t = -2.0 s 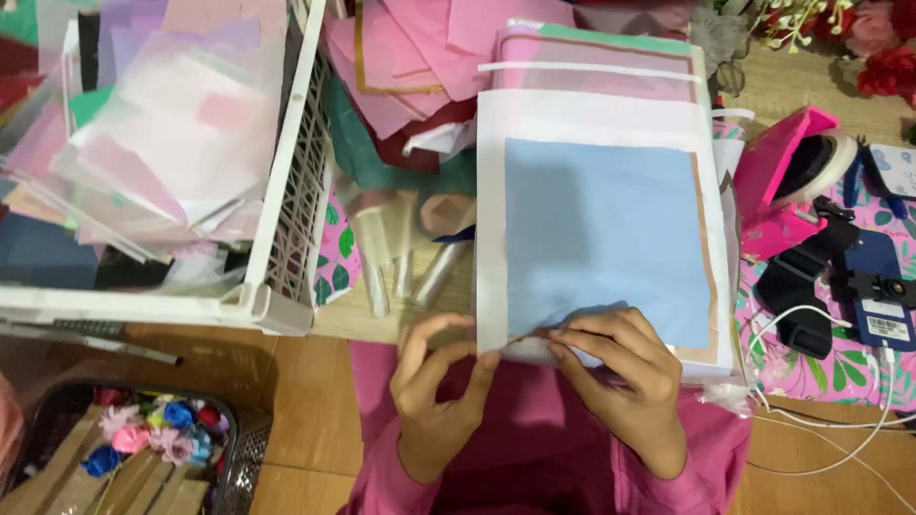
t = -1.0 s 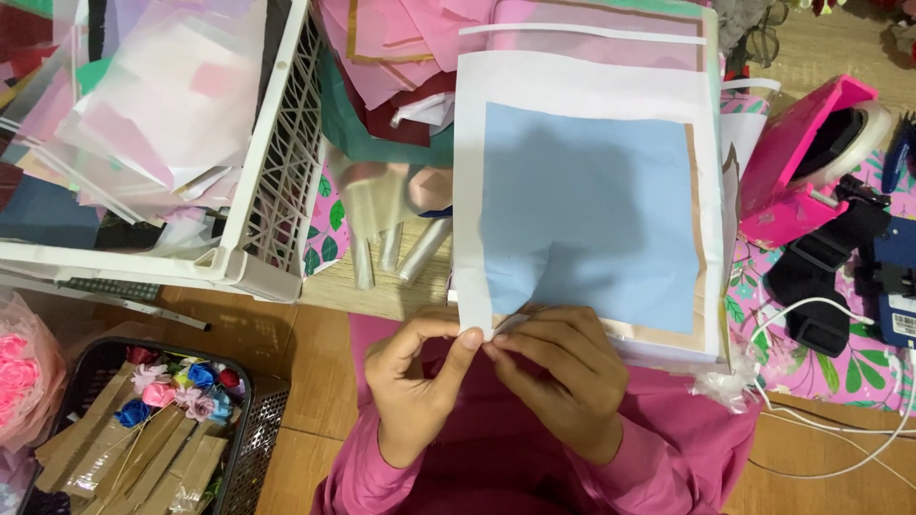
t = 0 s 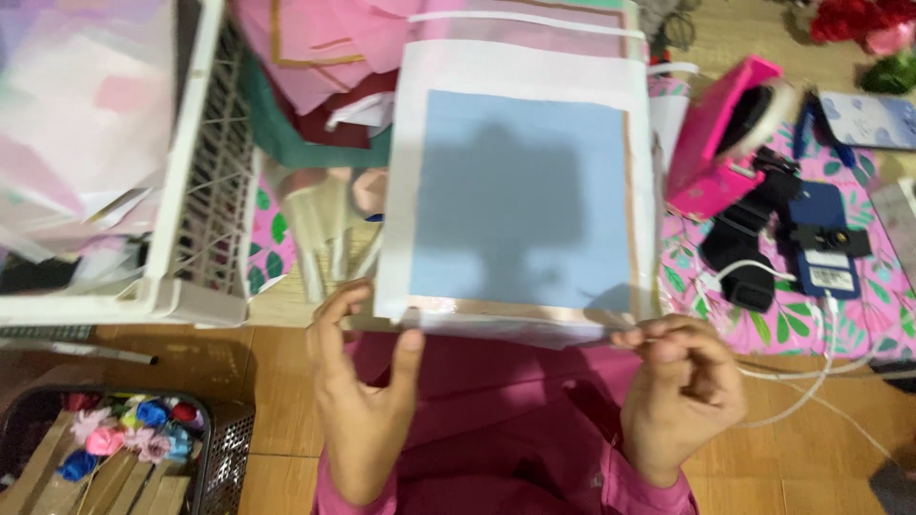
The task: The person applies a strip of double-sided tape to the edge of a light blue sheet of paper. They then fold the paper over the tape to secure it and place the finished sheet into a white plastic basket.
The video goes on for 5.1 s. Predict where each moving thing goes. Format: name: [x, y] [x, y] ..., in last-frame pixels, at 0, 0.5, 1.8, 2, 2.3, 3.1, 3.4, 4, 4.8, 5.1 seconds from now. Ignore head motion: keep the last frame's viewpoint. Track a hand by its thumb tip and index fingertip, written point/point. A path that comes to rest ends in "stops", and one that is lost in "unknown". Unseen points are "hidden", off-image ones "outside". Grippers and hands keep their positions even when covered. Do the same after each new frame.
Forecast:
clear tape strip: [601, 336] [694, 364] hidden hidden hidden hidden hidden hidden hidden hidden
left hand: [412, 332]/[366, 292] [701, 463]/[705, 432] [529, 399]/[515, 395] [460, 345]/[440, 340] [460, 321]/[454, 310] [483, 301]/[492, 314] [489, 287]/[503, 302] [493, 269]/[501, 293] [485, 317]/[477, 326] [483, 318]/[482, 328]
right hand: [667, 343]/[668, 345] [686, 376]/[696, 370] [615, 335]/[632, 314] [621, 334]/[634, 317] [624, 336]/[648, 343] [493, 330]/[517, 310] [495, 329]/[521, 308] [525, 316]/[528, 313] [508, 322]/[512, 324] [499, 325]/[511, 321]

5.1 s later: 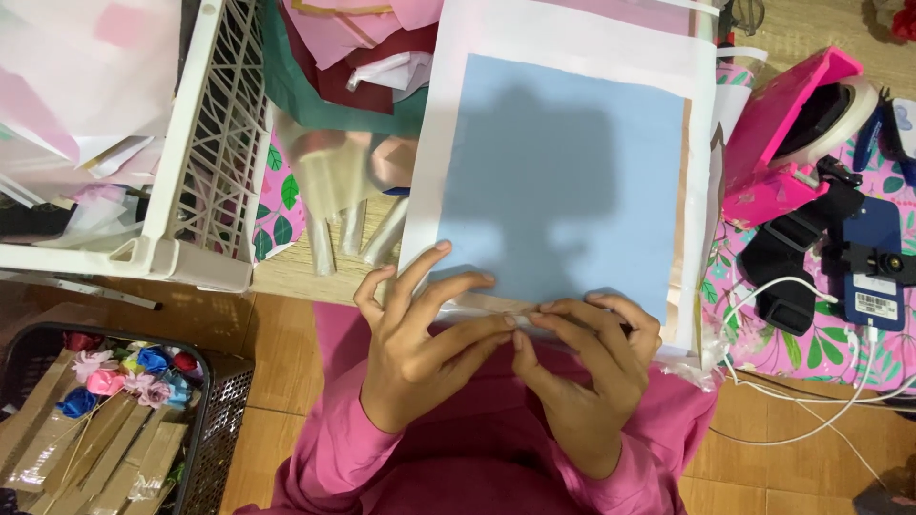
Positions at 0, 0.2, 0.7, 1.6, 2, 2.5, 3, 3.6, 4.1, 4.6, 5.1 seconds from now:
clear tape strip: [521, 319] [518, 319] [533, 314] [533, 321] [547, 323] [575, 330] [610, 335] [626, 419] [666, 406] [687, 361] [686, 367]
left hand: [505, 316]/[503, 326] [497, 309]/[490, 321] [511, 295]/[509, 302] [489, 304]/[510, 314] [494, 303]/[507, 318] [490, 297]/[505, 322] [483, 292]/[505, 323] [565, 467]/[540, 478] [666, 399]/[696, 411] [701, 360]/[709, 338] [697, 359]/[696, 351]
right hand: [521, 322]/[535, 321] [524, 323]/[536, 319] [537, 320]/[545, 316] [548, 314]/[545, 322] [583, 315]/[575, 325] [626, 330]/[616, 327] [679, 345]/[677, 342] [665, 421]/[662, 421] [699, 425]/[704, 418] [702, 371]/[714, 366] [682, 383]/[706, 361]

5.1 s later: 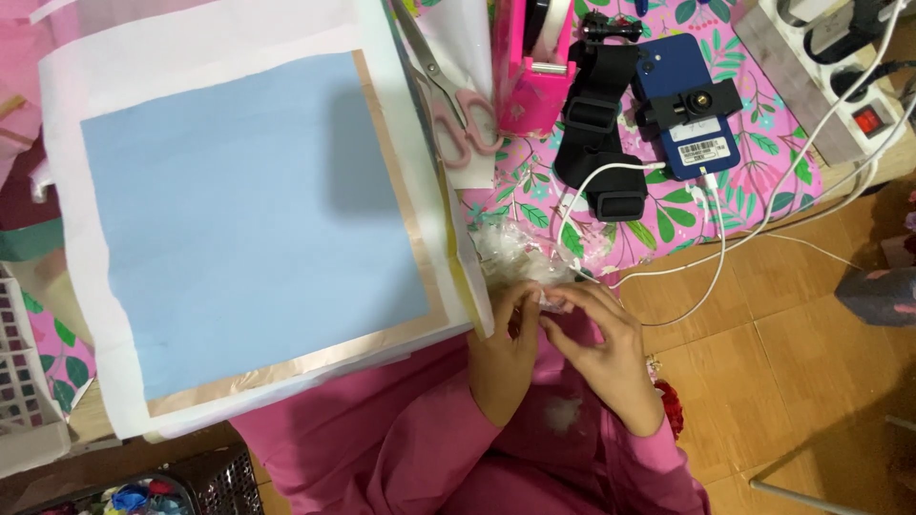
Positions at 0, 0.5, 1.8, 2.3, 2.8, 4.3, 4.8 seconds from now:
clear tape strip: [545, 298] [520, 289] hidden hidden hidden hidden hidden
left hand: [536, 293]/[537, 284] [475, 460]/[504, 426] [436, 276]/[433, 277] [438, 271]/[430, 280] [436, 280]/[436, 281] [434, 275]/[432, 269] [449, 291]/[446, 269]
right hand: [538, 320]/[543, 292] [522, 312]/[526, 285] [463, 294]/[464, 253] [479, 285]/[453, 272] [463, 277]/[460, 262] [489, 275]/[489, 293] [476, 285]/[472, 293]

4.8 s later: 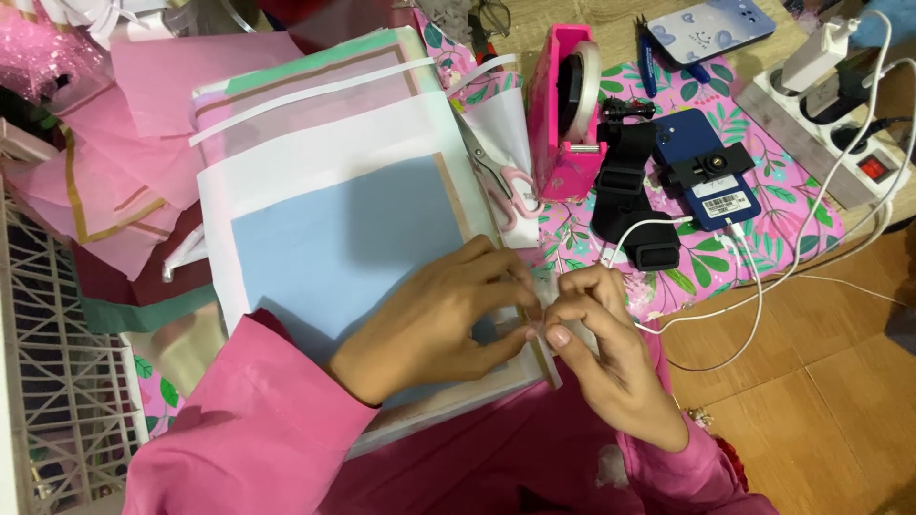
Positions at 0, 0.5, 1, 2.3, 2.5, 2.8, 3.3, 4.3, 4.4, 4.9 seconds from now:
clear tape strip: [541, 323] [537, 302] [536, 310] [576, 306] [584, 316] [579, 324] [601, 313] [582, 311] [584, 312] [600, 309]
left hand: [535, 333]/[531, 314] [533, 324]/[534, 327] [530, 312]/[538, 320] [556, 329]/[574, 314] [564, 355]/[562, 339] [575, 349]/[588, 325] [570, 297]/[609, 260] [542, 341]/[541, 347] [540, 345]/[539, 348] [544, 345]/[564, 332]
right hand: [557, 327]/[550, 336] [553, 325]/[550, 295] [503, 351]/[516, 326] [604, 314]/[592, 316] [570, 326]/[568, 307] [578, 337]/[587, 334] [645, 325]/[640, 321] [593, 342]/[577, 301] [597, 337]/[582, 304] [598, 336]/[616, 259]

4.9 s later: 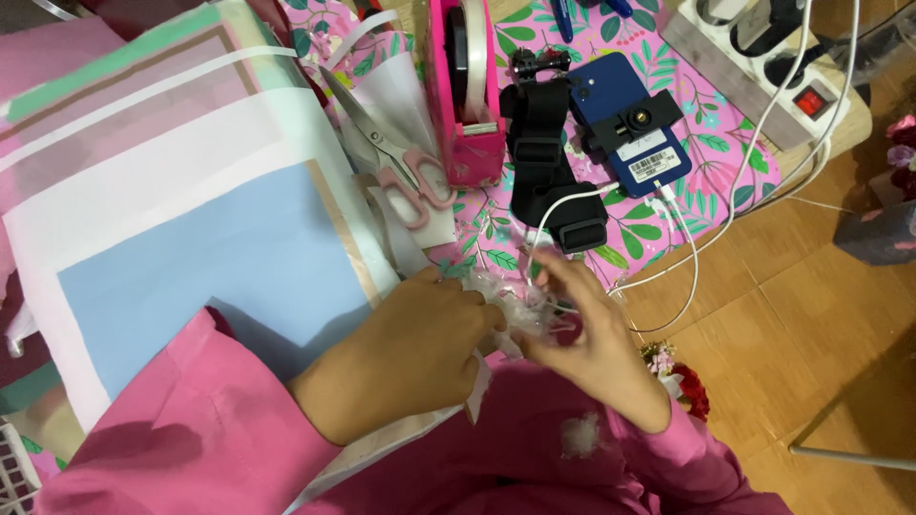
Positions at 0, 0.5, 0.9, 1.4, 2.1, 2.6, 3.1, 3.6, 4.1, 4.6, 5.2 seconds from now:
light blue sheet with gold border: [226, 298] [226, 298] [226, 298] [226, 298] [254, 361] [242, 326] [224, 312] [216, 306] [205, 309] [197, 330] [172, 343]
white paper sheet: [219, 278] [219, 278] [219, 278] [219, 278] [219, 278] [219, 278] [245, 358] [248, 355] [268, 335] [271, 338] [275, 332]
translucent sheet with white stripe: [152, 100] [152, 100] [152, 100] [152, 100] [152, 100] [152, 100] [188, 134] [194, 138] [220, 142] [226, 161] [207, 148]
left hand: [467, 361]/[490, 338] [451, 400]/[411, 295] [410, 457]/[356, 354] [380, 463]/[369, 413] [374, 447]/[363, 456] [199, 443]/[200, 426] [126, 439]/[109, 428] [223, 406]/[138, 393] [131, 411]/[74, 449] [115, 466]/[63, 507] [48, 488]/outside
right hand: [527, 337]/[534, 254] [467, 405]/[477, 296] [484, 388]/[480, 325] [423, 405]/[410, 371] [430, 427]/[421, 404] [382, 430]/[354, 378] [373, 399]/[319, 337] [365, 372]/[328, 314] [362, 355]/[319, 303] [322, 339]/[334, 326] [325, 319]/[334, 323]

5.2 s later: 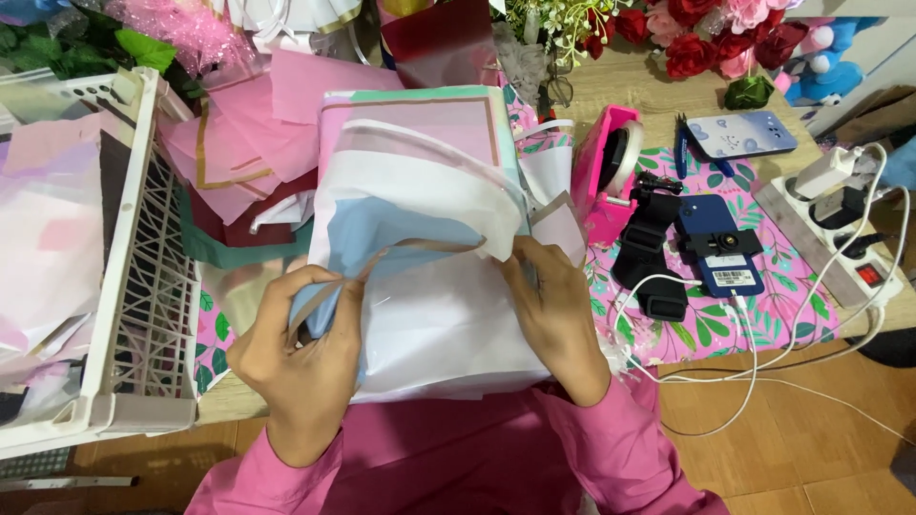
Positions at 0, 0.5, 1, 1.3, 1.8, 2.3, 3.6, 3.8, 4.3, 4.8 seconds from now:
light blue sheet with gold border: [379, 250] [371, 286] [343, 295] [337, 303] [314, 307] [363, 295] [444, 265] [441, 261] [424, 268] [433, 284]
translucent sheet with white stripe: [432, 154] [388, 181] [397, 139] [398, 143] [430, 143] stops
left hand: [349, 270]/[326, 281] [353, 348]/[336, 352] [313, 336]/[282, 323] [300, 327]/[287, 317] [246, 313]/[238, 332] [288, 359]/[267, 347] [398, 178]/[406, 166] [386, 170]/[396, 161] [339, 195]/[331, 153] [371, 188]/[380, 146]
right hand: [505, 257]/[501, 267] [521, 220]/[516, 262] [533, 258]/[541, 213] [529, 303]/[513, 275] [392, 306]/[383, 254] [457, 289]/[433, 241] [357, 245]/[343, 210] [402, 244]/[388, 209] [487, 250]/[488, 233] [442, 191]/[429, 178]

